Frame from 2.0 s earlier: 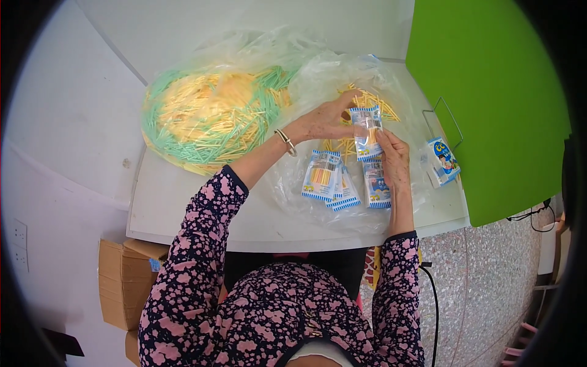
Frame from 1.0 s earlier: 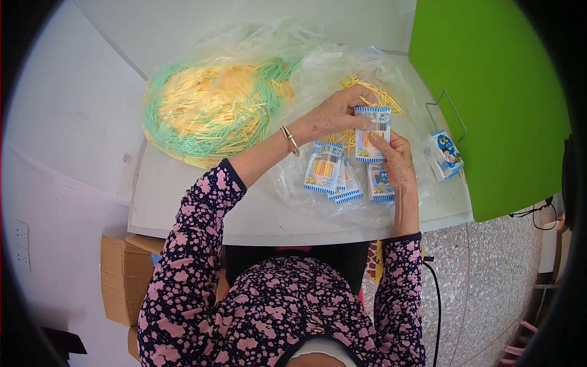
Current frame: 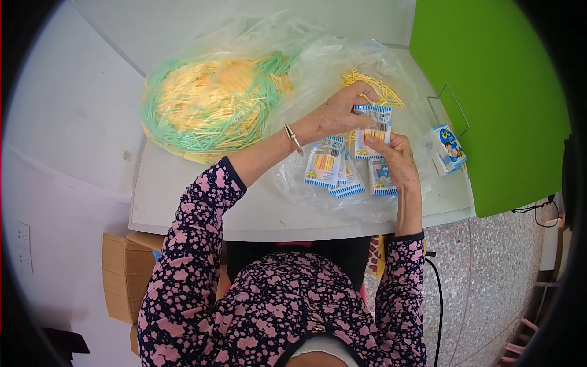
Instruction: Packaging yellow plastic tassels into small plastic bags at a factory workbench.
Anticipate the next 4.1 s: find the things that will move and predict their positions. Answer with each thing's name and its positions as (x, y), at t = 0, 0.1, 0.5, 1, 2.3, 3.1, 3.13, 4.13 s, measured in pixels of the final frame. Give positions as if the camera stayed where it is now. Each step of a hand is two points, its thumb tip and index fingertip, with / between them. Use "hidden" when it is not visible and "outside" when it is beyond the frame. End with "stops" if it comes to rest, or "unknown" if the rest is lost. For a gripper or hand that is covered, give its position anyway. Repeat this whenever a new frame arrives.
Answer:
small blue-and-white plastic packet: (372, 131) (370, 132) (373, 133) (375, 136) (315, 164) stops
small blue-and-white plastic packet: (382, 176) (382, 176) (382, 176) (382, 176) (383, 167) (372, 157) (371, 157) (366, 157)
left hand: (369, 124)/(375, 103) (369, 126)/(376, 106) (372, 119)/(374, 106) (354, 80)/(350, 76) (380, 150)/(376, 134) (366, 143)/(355, 141) (366, 143)/(356, 141) (362, 100)/(359, 89)
right hand: (368, 139)/(363, 137) (368, 141)/(363, 139) (371, 142)/(365, 137) (372, 144)/(369, 141) (395, 160)/(400, 157) (376, 154)/(374, 159) (377, 154)/(374, 161) (372, 158)/(378, 169)

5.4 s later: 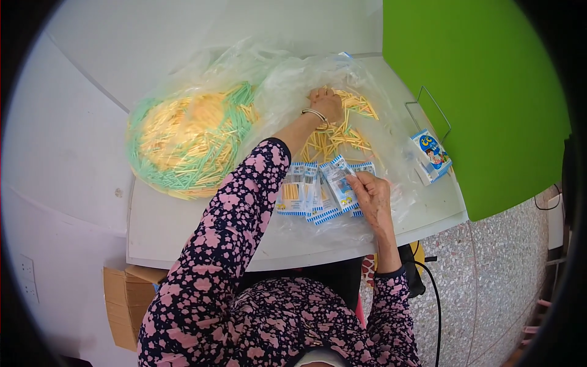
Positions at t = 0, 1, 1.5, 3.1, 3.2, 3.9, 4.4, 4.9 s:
small blue-and-white plastic packet: (341, 183) (378, 124) (367, 122) (357, 150) (358, 150) (354, 139) (383, 139) (378, 145)
bunch of yellow plastic sticks: hidden (338, 90) (339, 113) (345, 117) (347, 118) (356, 144) (382, 144) (378, 150)
left hand: (338, 110)/(333, 103) (343, 88)/(349, 93) (355, 116)/(354, 113) (353, 117)/(361, 117) (352, 118)/(360, 117) (354, 127)/(359, 113) (336, 143)/(327, 138) (332, 126)/(328, 124)
right hand: (350, 178)/(360, 187) (381, 129)/(369, 127) (370, 121)/(358, 112) (366, 148)/(358, 145) (366, 147)/(359, 144) (358, 147)/(352, 142) (384, 145)/(380, 138) (378, 149)/(373, 145)

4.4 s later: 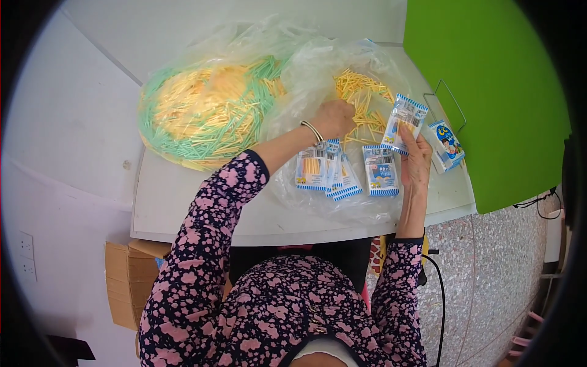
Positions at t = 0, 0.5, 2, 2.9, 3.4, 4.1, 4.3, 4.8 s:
small blue-and-white plastic packet: (404, 124) (398, 130) (377, 144) (375, 148) (376, 141) (312, 157) (309, 165) (309, 165)
small blue-and-white plastic packet: (381, 170) (381, 170) (381, 170) (381, 170) (381, 170) (381, 170) (381, 170) (393, 153)
bunch of yellow plastic sticks: (403, 128) (398, 134) (376, 149) (375, 150) (375, 145) (312, 159) (308, 164) (308, 164)
single yellow plastic stick: hidden (358, 102) (380, 81) hidden hidden hidden hidden hidden
left hand: (355, 125)/(347, 119) (352, 108)/(349, 106) (388, 95)/(387, 98) (391, 122)/(388, 124) (381, 130)/(388, 114) (330, 143)/(333, 133) (348, 149)/(346, 137) (386, 148)/(385, 141)
right hand: (404, 130)/(400, 123) (398, 134)/(393, 129) (377, 148)/(369, 145) (378, 145)/(368, 142) (387, 136)/(373, 136) (388, 166)/(397, 162) (383, 170)/(397, 167) (393, 157)/(399, 152)

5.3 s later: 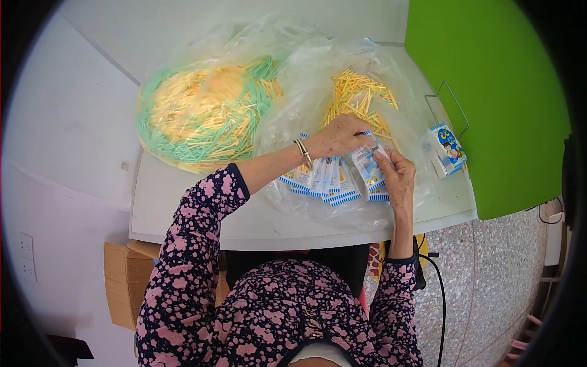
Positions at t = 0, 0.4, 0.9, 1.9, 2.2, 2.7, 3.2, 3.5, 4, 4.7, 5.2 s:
small blue-and-white plastic packet: (371, 161) (372, 158) (366, 156) (374, 160) (380, 154) (395, 107) (387, 105) (388, 97) (370, 127) (371, 141) (375, 140)
bunch of yellow plastic sticks: hidden hidden hidden hidden (366, 70) (365, 103) (357, 100) (355, 97) (340, 72) (349, 86) (354, 97)
left hand: (371, 144)/(366, 142) (374, 142)/(367, 139) (352, 76)/(347, 75) (356, 87)/(354, 83) (366, 78)/(359, 74) (368, 82)/(371, 86) (370, 96)/(372, 93) (361, 84)/(370, 88) (346, 59)/(356, 67) (352, 70)/(363, 78) (357, 83)/(369, 90)
right hand: (376, 156)/(374, 157) (377, 154)/(373, 160) (373, 156)/(373, 166) (377, 160)/(381, 171) (384, 153)/(381, 165) (396, 109)/(385, 103) (388, 107)/(378, 97) (393, 100)/(384, 94) (383, 126)/(378, 134) (381, 137)/(373, 138) (386, 136)/(377, 138)

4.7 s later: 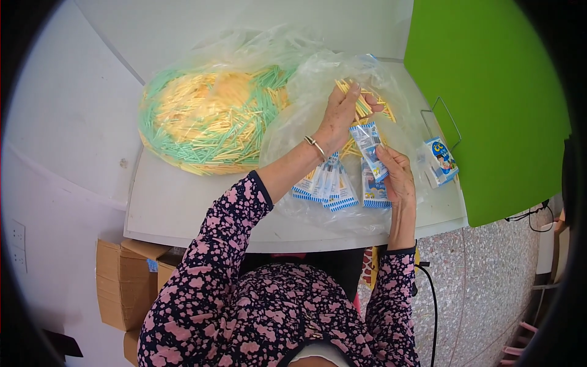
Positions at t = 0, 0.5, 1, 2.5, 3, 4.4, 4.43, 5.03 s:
small blue-and-white plastic packet: (371, 151) (375, 150) (374, 149) (356, 157) (299, 179) stops
small blue-and-white plastic packet: (375, 188) (375, 188) (375, 188) (375, 188) (378, 178) (355, 174) stops
bunch of yellow plastic sticks: (354, 99) (358, 110) (368, 127) (356, 160) (297, 179) stops
left hand: (356, 84)/(365, 92) (361, 97)/(371, 103) (372, 116)/(376, 120) (362, 143)/(364, 135) (367, 162)/(359, 151) (360, 109)/(349, 102) (356, 107)/(347, 99) (342, 117)/(338, 110)
right hand: (379, 148)/(371, 149) (383, 147)/(375, 148) (383, 148)/(374, 147) (381, 161)/(377, 159) (383, 174)/(392, 174) (368, 174)/(374, 185) (365, 174)/(373, 185) (366, 180)/(370, 182)

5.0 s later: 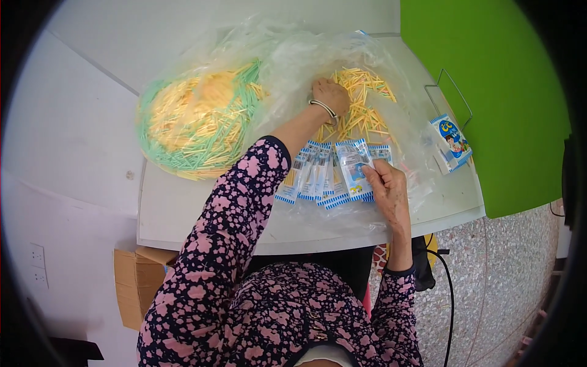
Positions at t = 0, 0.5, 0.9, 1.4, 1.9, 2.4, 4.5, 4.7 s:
small blue-and-white plastic packet: (355, 168) (357, 167) (368, 155) (372, 140) (368, 146) (363, 134) (295, 168) (309, 165)
bunch of yellow plastic sticks: hidden hidden (344, 71) (339, 71) (357, 90) (358, 105) (296, 168) (307, 166)
left hand: (341, 103)/(336, 95) (347, 97)/(342, 93) (349, 81)/(338, 78) (348, 66)/(358, 77) (369, 91)/(380, 107) (356, 86)/(366, 89) (307, 141)/(310, 121) (298, 161)/(297, 140)
right hand: (366, 171)/(370, 173) (368, 167)/(377, 178) (375, 157)/(371, 164) (380, 142)/(373, 145) (376, 149)/(368, 150) (371, 135)/(365, 136) (336, 157)/(346, 162) (331, 166)/(350, 164)

